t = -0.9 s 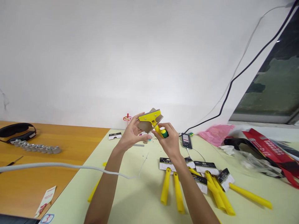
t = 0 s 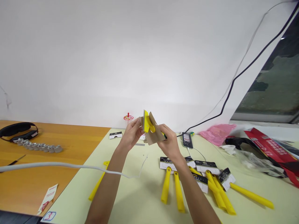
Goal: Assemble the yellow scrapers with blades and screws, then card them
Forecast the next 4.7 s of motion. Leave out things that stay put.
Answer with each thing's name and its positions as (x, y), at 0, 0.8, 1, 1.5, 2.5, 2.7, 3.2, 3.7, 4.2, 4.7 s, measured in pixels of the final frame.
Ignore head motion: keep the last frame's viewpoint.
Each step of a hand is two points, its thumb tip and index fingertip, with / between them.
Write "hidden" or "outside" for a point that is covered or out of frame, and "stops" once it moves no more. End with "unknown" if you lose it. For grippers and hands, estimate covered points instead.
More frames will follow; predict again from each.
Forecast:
yellow scraper with fitted blade: (152, 128) (152, 133) (157, 145) (167, 176) (176, 190) (173, 187) stops
black and white packaging card: (152, 129) (142, 129) (146, 133) (162, 160) (172, 166) stops
green and yellow screwdriver: (164, 136) (158, 140) (164, 155) (172, 182) (176, 177) (175, 174) (165, 138) (180, 128) (183, 129) (185, 136)
yellow scraper body: (98, 184) (98, 184) (98, 184) (98, 184) (109, 173) (116, 171) (154, 139) (171, 126) (177, 129) (186, 149)
steel scraper blade: (140, 144) (140, 144) (140, 144) (140, 144) (140, 144) (140, 144) (140, 144) (140, 144) (138, 151) (135, 163)
yellow clamp plate: (135, 139) (135, 139) (135, 139) (135, 139) (135, 139) (135, 139) (135, 139) (135, 139) (137, 144) (138, 155)
left hand: (143, 117)/(150, 118) (151, 130)/(147, 116) (154, 136)/(152, 126) (142, 152)/(142, 148) (114, 173)/(114, 162) (121, 167)/(119, 156) (154, 146)/(152, 127) (143, 144)/(142, 140) (139, 150)/(141, 152) (138, 162)/(139, 161)
right hand: (159, 136)/(152, 131) (158, 136)/(150, 128) (155, 152)/(152, 136) (167, 178)/(163, 165) (172, 177)/(174, 169) (166, 170)/(167, 165) (150, 134)/(153, 135) (165, 124)/(170, 125) (168, 125)/(174, 127) (167, 132)/(172, 133)

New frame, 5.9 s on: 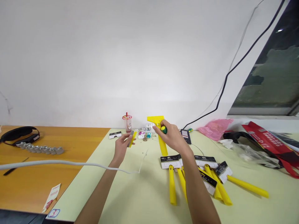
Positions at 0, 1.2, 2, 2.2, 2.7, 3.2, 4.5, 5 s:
green and yellow screwdriver: (164, 129) (158, 135) (158, 136) (159, 137) (159, 137) (161, 136) stops
yellow scraper body: (161, 134) (160, 138) (162, 140) (163, 140) (164, 142) stops
steel scraper blade: (130, 138) (147, 125) (151, 130) (151, 131) (152, 131) stops
yellow clamp plate: (133, 138) hidden hidden hidden hidden hidden (142, 121) (146, 123)
left hand: (132, 135)/(133, 135) (151, 125)/(147, 129) (157, 126)/(155, 132) (158, 127)/(155, 133) (148, 121)/(150, 131) (160, 145)/(161, 144) (145, 122)/(146, 118) (148, 126)/(148, 118)
right hand: (153, 126)/(161, 130) (155, 137)/(157, 137) (159, 138)/(158, 137) (158, 139)/(159, 138) (159, 140)/(159, 140) (158, 140)/(162, 141) (161, 140)/(162, 140) (160, 139)/(161, 140)

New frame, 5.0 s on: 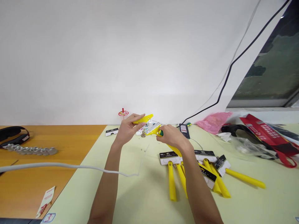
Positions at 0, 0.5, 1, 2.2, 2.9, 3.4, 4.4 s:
green and yellow screwdriver: (161, 133) (160, 132) (160, 130) (162, 126) (160, 127) (158, 130) (158, 128)
yellow scraper body: (165, 140) (165, 140) (165, 140) (161, 136) (159, 137) (157, 139) (158, 139)
steel scraper blade: (153, 128) (152, 127) hidden (152, 115) (148, 118) (145, 121) (150, 117)
yellow clamp plate: (143, 119) (150, 123) (154, 123) (151, 119) (148, 123) (144, 127) (148, 122)
left hand: (146, 123)/(146, 114) (152, 126)/(152, 120) (156, 126)/(156, 120) (148, 119)/(149, 116) (147, 120)/(147, 119) (146, 120)/(145, 122) (146, 120)/(143, 122)
right hand: (159, 136)/(160, 137) (156, 134)/(158, 134) (154, 132)/(156, 133) (150, 122)/(155, 130) (148, 126)/(153, 132) (145, 129)/(152, 135) (146, 125)/(151, 133)

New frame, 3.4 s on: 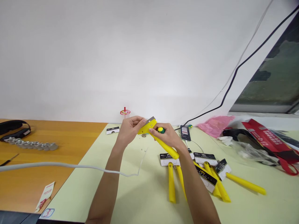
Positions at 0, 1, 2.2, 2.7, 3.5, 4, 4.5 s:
green and yellow screwdriver: (161, 130) (161, 129) (165, 127) (165, 127) (169, 127) (184, 123) (181, 123)
yellow scraper body: (160, 139) (160, 140) (162, 138) (161, 137) (163, 137) (175, 132) (175, 133)
steel scraper blade: (148, 121) (153, 117) (155, 116) (155, 115) (160, 114) (176, 109) (173, 110)
yellow clamp plate: (147, 127) (152, 122) (155, 120) (155, 120) (161, 117) (176, 113) (173, 114)
left hand: (149, 120)/(148, 122) (149, 120)/(147, 122) (144, 116)/(145, 117) (147, 119)/(145, 114) (141, 113)/(144, 114) (140, 139)/(139, 138) (140, 138)/(139, 139)
right hand: (148, 129)/(154, 136) (149, 125)/(154, 133) (155, 122)/(157, 131) (155, 122)/(157, 131) (158, 119)/(157, 130) (173, 115)/(169, 125) (170, 116)/(168, 127)

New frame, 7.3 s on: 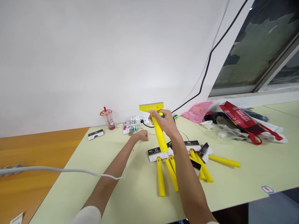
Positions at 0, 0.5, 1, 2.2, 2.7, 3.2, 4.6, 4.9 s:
green and yellow screwdriver: (161, 115) (156, 117) (152, 118) (135, 130) (136, 127) (144, 122) (125, 134) (126, 136)
yellow scraper body: (158, 128) (153, 129) (151, 131) (135, 143) (134, 140) (138, 133) (105, 152) (106, 152)
steel scraper blade: (151, 104) (145, 106) (143, 108) (123, 122) (125, 118) (137, 109) (109, 133) (108, 134)
yellow clamp plate: (152, 108) (146, 110) (143, 112) (125, 125) (125, 121) (137, 112) (109, 136) (109, 137)
small metal screw: (146, 108) (140, 111) (138, 113) hidden hidden hidden hidden hidden
small metal screw: hidden (146, 139) (135, 121) (128, 123) hidden hidden hidden hidden
left hand: (147, 141)/(146, 138) (149, 140)/(146, 140) (137, 121)/(135, 123) (130, 124)/(128, 123) (127, 118)/(124, 113) (144, 127)/(141, 113) (108, 146)/(109, 139) (108, 147)/(103, 137)
right hand: (149, 108)/(149, 120) (142, 112)/(145, 123) (140, 114)/(143, 125) (124, 131)/(127, 138) (122, 124)/(127, 134) (133, 116)/(141, 126) (119, 135)/(121, 132) (120, 138)/(123, 134)

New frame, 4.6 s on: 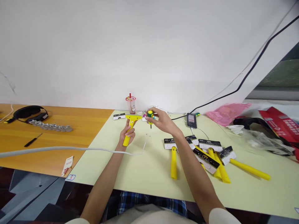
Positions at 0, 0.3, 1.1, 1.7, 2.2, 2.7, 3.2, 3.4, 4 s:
green and yellow screwdriver: (150, 116) (148, 120) (153, 124) (160, 129) (158, 131) (157, 131) stops
yellow scraper body: (129, 129) (128, 130) (131, 131) (135, 134) (138, 137) stops
steel scraper blade: (134, 115) (132, 116) (135, 117) (139, 122) hidden hidden hidden hidden hidden
yellow clamp plate: (134, 118) (132, 119) (135, 120) (139, 125) (144, 128) stops
left hand: (132, 126)/(133, 120) (130, 127)/(127, 117) (133, 128)/(131, 117) (138, 130)/(137, 123) (142, 134)/(141, 125) (142, 135)/(143, 125) stops
right hand: (146, 116)/(146, 115) (143, 121)/(146, 118) (152, 122)/(155, 119) (163, 128)/(167, 127) (158, 130)/(165, 129) stops

